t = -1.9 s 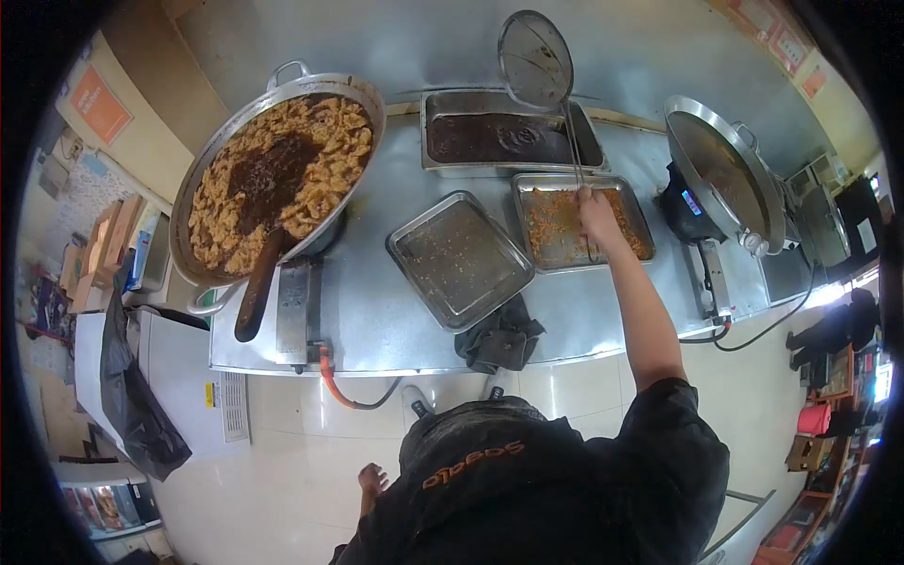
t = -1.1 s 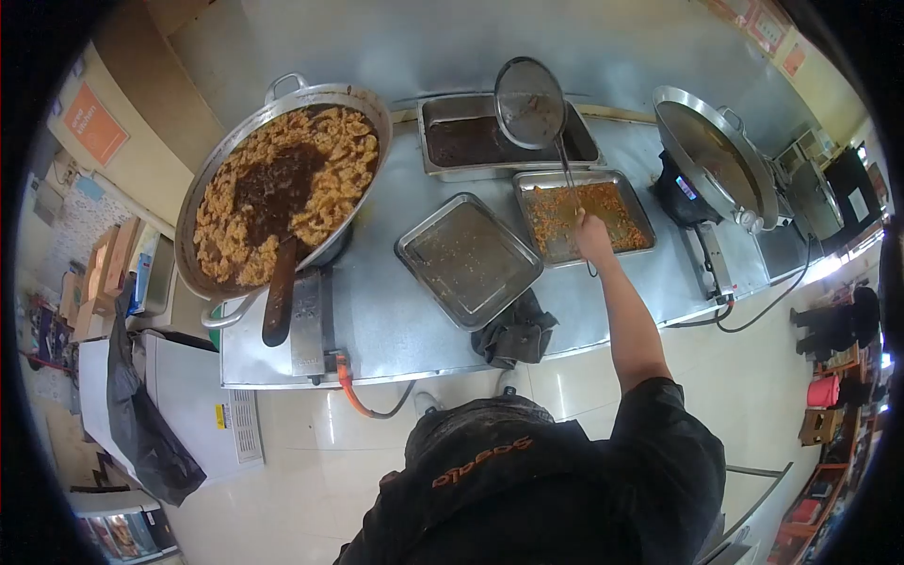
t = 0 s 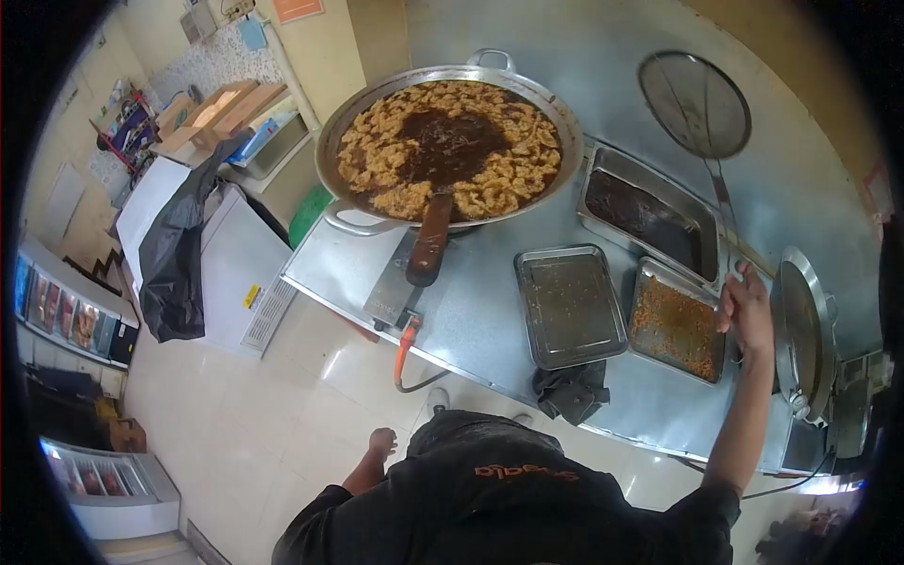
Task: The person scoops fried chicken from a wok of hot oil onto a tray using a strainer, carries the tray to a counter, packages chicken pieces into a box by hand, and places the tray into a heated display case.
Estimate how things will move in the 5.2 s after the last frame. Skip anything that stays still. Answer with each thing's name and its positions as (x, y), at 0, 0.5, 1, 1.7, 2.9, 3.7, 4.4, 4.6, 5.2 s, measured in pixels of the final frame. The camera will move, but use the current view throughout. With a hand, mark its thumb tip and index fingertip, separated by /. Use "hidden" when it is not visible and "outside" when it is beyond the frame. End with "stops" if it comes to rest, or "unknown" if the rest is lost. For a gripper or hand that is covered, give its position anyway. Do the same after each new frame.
round mesh strainer with wire handle: (696, 110) (464, 46) (295, 68) (297, 75) (305, 120) (424, 78) (468, 95) (466, 87) (459, 80)
left hand: (393, 434)/(396, 435) (373, 463)/(377, 467) (303, 432)/(307, 432) (296, 413)/(298, 416) (314, 426)/(311, 424) (311, 428)/(308, 429) (320, 446)/(316, 443) (321, 442)/(318, 436) (313, 434)/(309, 434)
right hand: (731, 272)/(733, 267) (675, 175)/(676, 181) (372, 189)/(357, 184) (286, 350)/(288, 335) (386, 246)/(395, 226) (533, 244)/(539, 217) (514, 232)/(530, 224) (528, 245)/(539, 237) (532, 194)/(537, 191)

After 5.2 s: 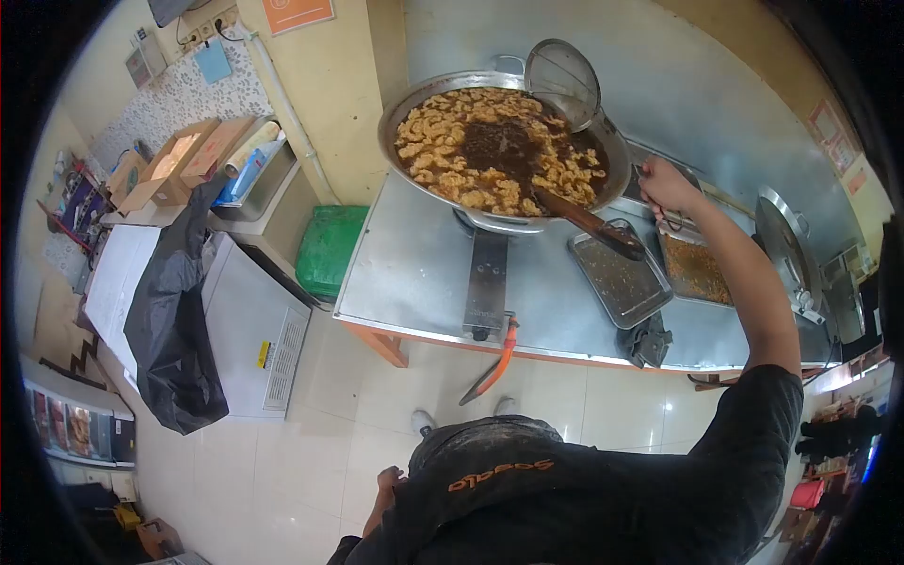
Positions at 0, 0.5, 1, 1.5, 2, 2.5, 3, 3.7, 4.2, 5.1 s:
round mesh strainer with wire handle: (564, 88) (538, 54) (536, 64) (489, 131) (449, 106) (457, 78) (468, 64) (461, 135) (429, 149) (460, 128)
left hand: (405, 477)/(400, 478) (406, 479)/(402, 480) (397, 472)/(395, 472) (404, 478)/(404, 477) (396, 471)/(399, 469) (402, 470)/(407, 470) (404, 458)/(409, 458) (397, 458)/(401, 457) (373, 446)/(377, 445) (403, 475)/(404, 476)
right hand: (642, 182)/(644, 179) (650, 157)/(648, 150) (646, 171)/(653, 164) (688, 259)/(698, 248) (688, 257)/(701, 252) (655, 257)/(666, 252) (644, 246)/(671, 247) (653, 257)/(674, 262) (581, 253)/(603, 252) (516, 185)/(530, 193)

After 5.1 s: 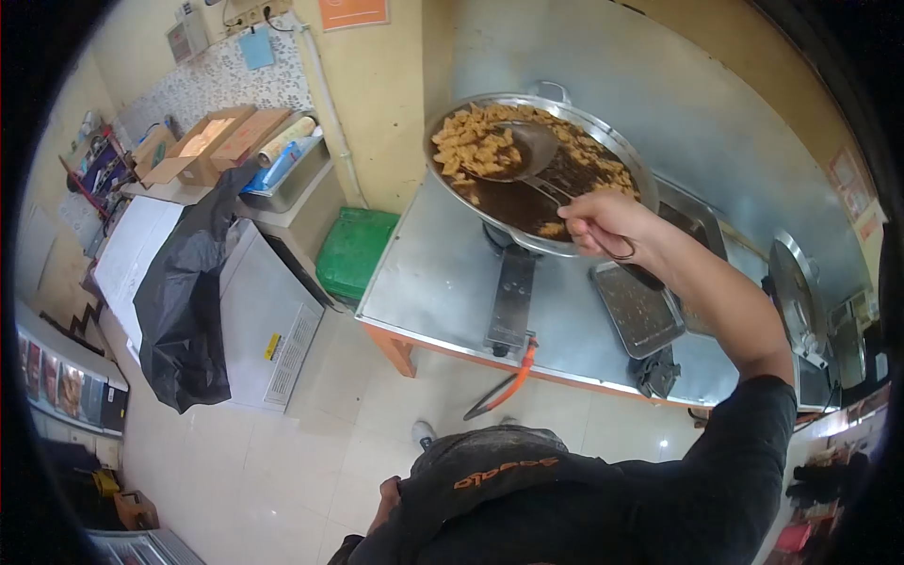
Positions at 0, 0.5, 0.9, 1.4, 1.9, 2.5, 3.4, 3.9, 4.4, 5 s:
round mesh strainer with wire handle: (520, 151) (533, 160) (555, 102) (574, 98) (599, 127) (706, 203) (766, 261) (756, 268) (760, 267) (753, 235)
scoopful of fried chicken pieces: (477, 145) (495, 152) (524, 92) (555, 74) (569, 98) (602, 129) (640, 153) (637, 171) (643, 162) (629, 132)
left hand: (402, 482)/(402, 483) (404, 479)/(396, 480) (393, 478)/(388, 481) (375, 471)/(374, 470) (359, 466)/(362, 466) (473, 392)/(473, 396) (507, 344)/(510, 349) (505, 345)/(506, 349) (489, 340)/(506, 353) (486, 340)/(506, 353)
right hand: (565, 210)/(578, 220) (608, 227)/(626, 234) (658, 219)/(673, 223) (684, 227)/(695, 229) (695, 259)/(707, 264) (736, 278)/(747, 294) (741, 291)/(747, 296) (735, 293)/(741, 298) (739, 291)/(742, 296) (737, 283)/(744, 291)

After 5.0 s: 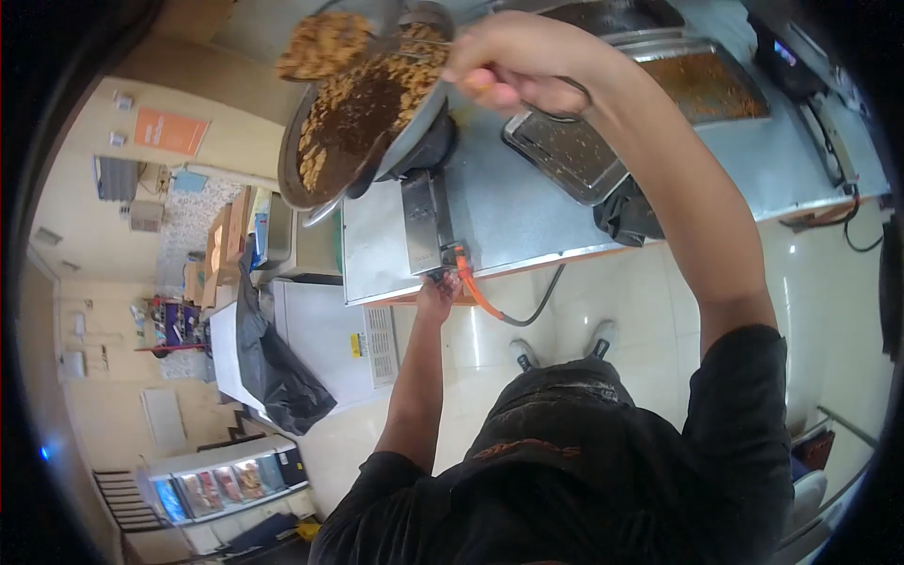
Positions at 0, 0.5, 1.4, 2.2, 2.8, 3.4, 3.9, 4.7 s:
round mesh strainer with wire handle: (353, 34) (253, 109) (400, 46) (594, 117) (565, 101) (518, 58) (520, 20) (231, 122)
wire skimmer with wooden handle: (370, 162) (370, 162) (370, 162) (370, 162) (370, 162) (370, 162) (305, 159) (266, 167)
shallow steel tray: (565, 153) (565, 153) (565, 153) (556, 142) (564, 132) stops
scoopful of fried chicken pieces: (325, 45) (332, 58) (477, 1) (604, 115) (573, 115) (553, 129) stops
left hand: (421, 273)/(444, 275) (408, 310)/(429, 310) (452, 379)/(458, 377) (566, 200)/(571, 207) (535, 190)/(529, 186) (390, 242)/(339, 232) (201, 200)/(211, 196) (139, 238)/(139, 230)
right hand: (456, 80)/(481, 76) (382, 133)/(408, 126) (643, 232)/(692, 236) (678, 312)/(685, 317) (641, 297)/(643, 290) (619, 287)/(619, 289) (638, 252)/(640, 258) (280, 176)/(271, 165)

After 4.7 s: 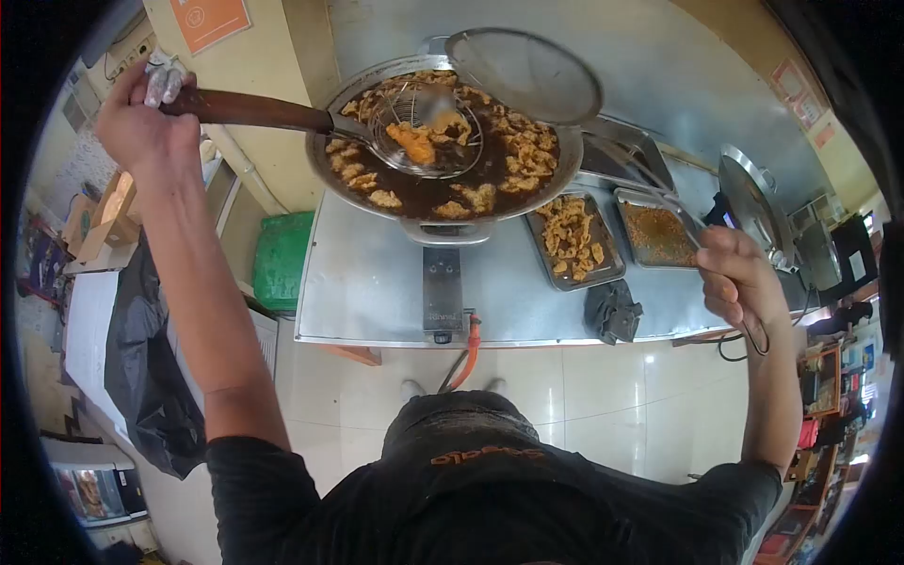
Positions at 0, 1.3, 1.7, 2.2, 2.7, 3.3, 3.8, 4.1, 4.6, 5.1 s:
round mesh strainer with wire handle: (525, 78) (488, 131) (442, 110) (463, 85) (457, 101) (527, 55) (547, 66) (537, 112) (543, 109) (578, 87)
wire skimmer with wooden handle: (353, 129) (294, 87) (296, 90) (280, 95) (275, 84) (274, 94) (281, 115) (283, 118) (290, 118) (321, 115)
scoopful of fried chicken pieces: hidden (497, 101) (452, 96) (451, 83) (438, 97) (505, 46) (535, 59) (526, 107) (533, 103) (570, 83)
few fried chicken pieces: (427, 136) (365, 77) (370, 82) (351, 90) (329, 83) (341, 83) (365, 101) (364, 102) (375, 100) (405, 108)
right hand: (702, 254)/(725, 255) (568, 163)/(587, 162) (530, 154)/(543, 152) (576, 180)/(593, 177) (581, 211)/(597, 211) (645, 217)/(661, 218) (637, 231)/(656, 238) (631, 239)/(649, 247) (633, 247)/(653, 255) (642, 245)/(659, 249)

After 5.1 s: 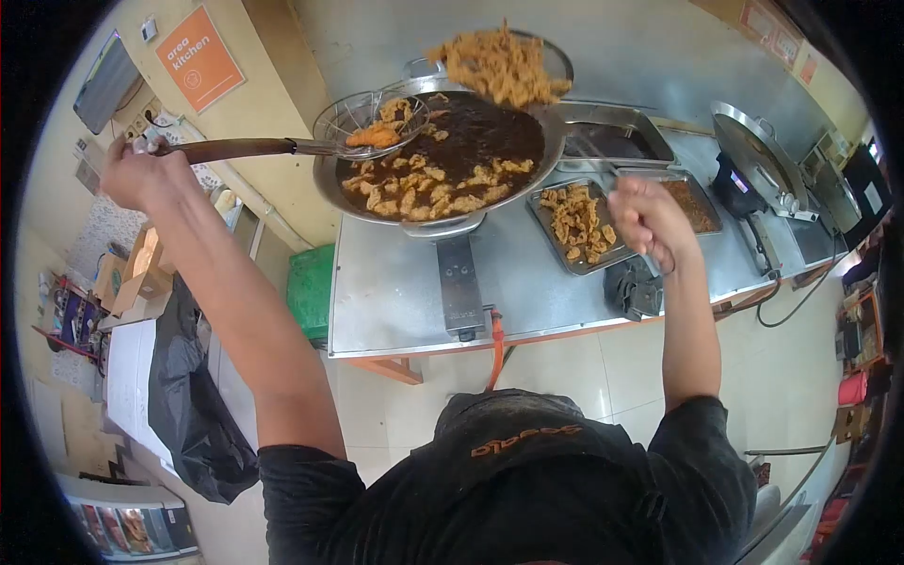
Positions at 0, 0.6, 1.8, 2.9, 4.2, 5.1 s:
round mesh strainer with wire handle: (516, 71) (499, 76) (516, 111) (622, 200) (635, 167) (501, 80)
wire skimmer with wooden handle: (319, 147) (338, 134) (341, 166) (346, 174) (335, 164) (313, 157)
scoopful of fried chicken pieces: (500, 68) (487, 74) (498, 103) (607, 200) (582, 217) (582, 217)
few fried chicken pieces: (381, 126) (399, 120) hidden hidden (382, 144) (358, 143)
left hand: (121, 143)/(124, 139) (195, 116)/(200, 117) (201, 150)/(205, 147) (204, 150)/(207, 150) (171, 180)/(179, 171) (166, 159)/(170, 170)
right hand: (614, 196)/(632, 197) (608, 221)/(628, 217) (628, 254)/(650, 251) (622, 316)/(625, 313) (648, 340)/(647, 339) (644, 149)/(656, 159)

